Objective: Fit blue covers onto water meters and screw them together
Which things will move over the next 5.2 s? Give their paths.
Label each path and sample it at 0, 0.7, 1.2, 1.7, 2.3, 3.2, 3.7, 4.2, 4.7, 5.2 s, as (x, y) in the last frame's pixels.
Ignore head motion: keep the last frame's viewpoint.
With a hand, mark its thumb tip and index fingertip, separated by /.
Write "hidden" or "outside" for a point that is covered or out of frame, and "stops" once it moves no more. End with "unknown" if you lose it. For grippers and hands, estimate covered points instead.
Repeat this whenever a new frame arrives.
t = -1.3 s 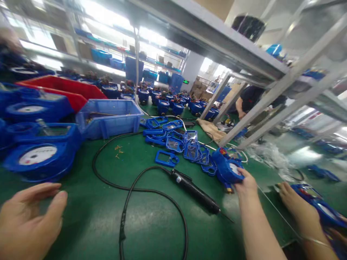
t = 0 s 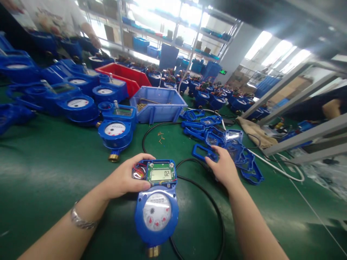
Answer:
blue water meter with brass fittings: (156, 202) (158, 205) (158, 205) (160, 193) (160, 193) (160, 193) (160, 193) (153, 197) stops
blue meter cover with clear window: (204, 154) (201, 152) (217, 148) (202, 164) (195, 167) (193, 211) (200, 157) (194, 153) stops
left hand: (151, 187)/(154, 161) (155, 189)/(158, 169) (157, 185)/(159, 170) (190, 201)/(191, 170) (214, 210)/(219, 178) (184, 244)/(190, 241) (129, 165)/(135, 164) (142, 157)/(143, 161) (144, 165)/(148, 163) (143, 170)/(143, 167)
right hand: (205, 158)/(209, 147) (202, 158)/(203, 154) (223, 157)/(217, 153) (233, 179)/(206, 159) (225, 188)/(195, 161) (190, 225)/(225, 194) (207, 168)/(191, 148) (203, 157)/(184, 144) (202, 159)/(183, 144) (199, 159)/(181, 145)

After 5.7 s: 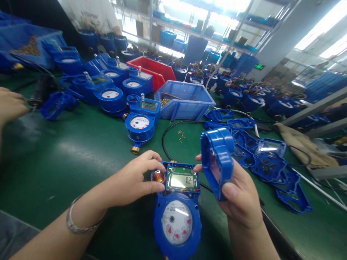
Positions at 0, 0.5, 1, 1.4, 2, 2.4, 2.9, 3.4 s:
blue water meter with brass fittings: (177, 209) (177, 212) (174, 213) (174, 213) (174, 213) (174, 214) (174, 213) (176, 217)
blue meter cover with clear window: (217, 163) (179, 180) stops
left hand: (162, 183)/(166, 174) (166, 185)/(171, 180) (164, 198)/(173, 174) (165, 195)/(170, 178) (163, 191)/(174, 175) (153, 172)/(154, 162) (171, 183)/(172, 166) (171, 184)/(174, 168)
right hand: (220, 184)/(208, 152) (186, 196)/(178, 164) (182, 198)/(173, 167) (186, 198)/(174, 169) (184, 198)/(174, 167) (184, 198)/(174, 168) (181, 199)/(172, 168) (191, 175)/(182, 160)

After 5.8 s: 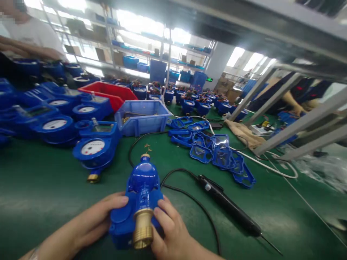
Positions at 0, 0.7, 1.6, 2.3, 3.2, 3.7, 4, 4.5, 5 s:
blue water meter with brass fittings: (141, 202) (134, 209) (126, 204) (121, 197) (126, 188) stops
blue meter cover with clear window: (126, 237) (109, 252) (107, 238) (100, 233) (104, 222) (104, 221) (103, 222) stops
right hand: (151, 229)/(144, 226) (162, 233)/(156, 240) (126, 207)/(130, 206) (125, 203)/(122, 204) (145, 152)/(147, 152) (148, 181)/(149, 180) (146, 183)/(146, 182) (144, 182)/(148, 179) (156, 190)/(156, 190)

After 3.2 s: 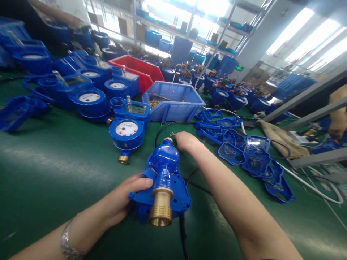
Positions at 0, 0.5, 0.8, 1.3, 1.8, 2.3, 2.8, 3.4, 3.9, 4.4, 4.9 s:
blue water meter with brass fittings: (163, 182) (164, 184) (164, 184) (164, 183) (163, 184) (163, 184) (163, 183) (163, 182) (159, 180) (155, 179) (159, 180)
small brass screw: hidden hidden hidden hidden (193, 187) (188, 206) hidden hidden hidden hidden hidden
small brass screw: hidden hidden hidden hidden hidden hidden hidden (198, 169) (154, 228) hidden hidden
right hand: (172, 142)/(176, 144) (183, 178)/(185, 178) (179, 179)/(181, 179) (178, 177)/(183, 175) (198, 193)/(197, 192) (192, 203)/(189, 210) (178, 149)/(179, 150) (198, 156)/(195, 154) (162, 232)/(151, 237) (170, 223)/(157, 217) (207, 221)/(195, 218)

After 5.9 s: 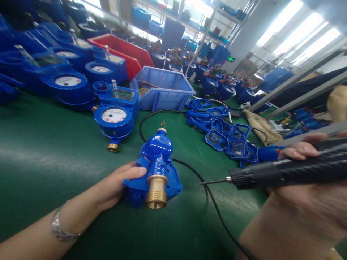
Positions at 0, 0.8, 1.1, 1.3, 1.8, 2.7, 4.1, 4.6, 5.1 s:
blue water meter with brass fittings: (155, 170) (156, 169) (157, 169) (157, 169) (157, 170) (156, 176) (147, 180) (150, 182) (151, 181)
blue meter cover with clear window: (137, 200) (137, 197) (141, 195) (142, 194) (141, 196) (140, 202) (132, 209) (138, 212) (140, 213)
black corded electric screwdriver: (298, 170) (217, 109) (220, 115) (218, 116) (217, 120) (253, 159) (214, 213) (221, 209) (248, 182)
left hand: (150, 168)/(157, 167) (150, 168)/(157, 167) (151, 168)/(157, 163) (151, 169)/(157, 163) (151, 170)/(157, 164) (150, 172)/(155, 165) (150, 173)/(158, 170) (151, 176)/(158, 170) (153, 177)/(160, 170)
right hand: outside/(335, 129) (196, 115)/(199, 103) (193, 124)/(199, 119) (191, 126)/(197, 120) (192, 128)/(197, 121) (218, 158)/(224, 147) (185, 240)/(167, 188) (212, 230)/(192, 189) unknown

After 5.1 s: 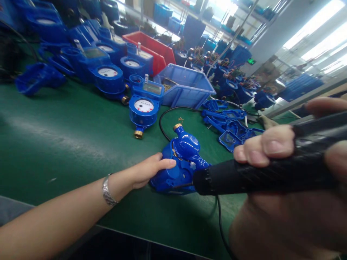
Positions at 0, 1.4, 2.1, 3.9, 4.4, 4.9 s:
blue water meter with brass fittings: (180, 164) (181, 161) (198, 175) stops
blue meter cover with clear window: (169, 188) (168, 187) (184, 198) stops
black corded electric screwdriver: (282, 162) (255, 145) (306, 159) hidden (304, 197) (297, 165)
left hand: (179, 162)/(179, 160) (182, 164)/(184, 159) (183, 126)/(180, 122) (196, 167)/(194, 169) (189, 168)/(193, 171) (191, 168)/(180, 161)

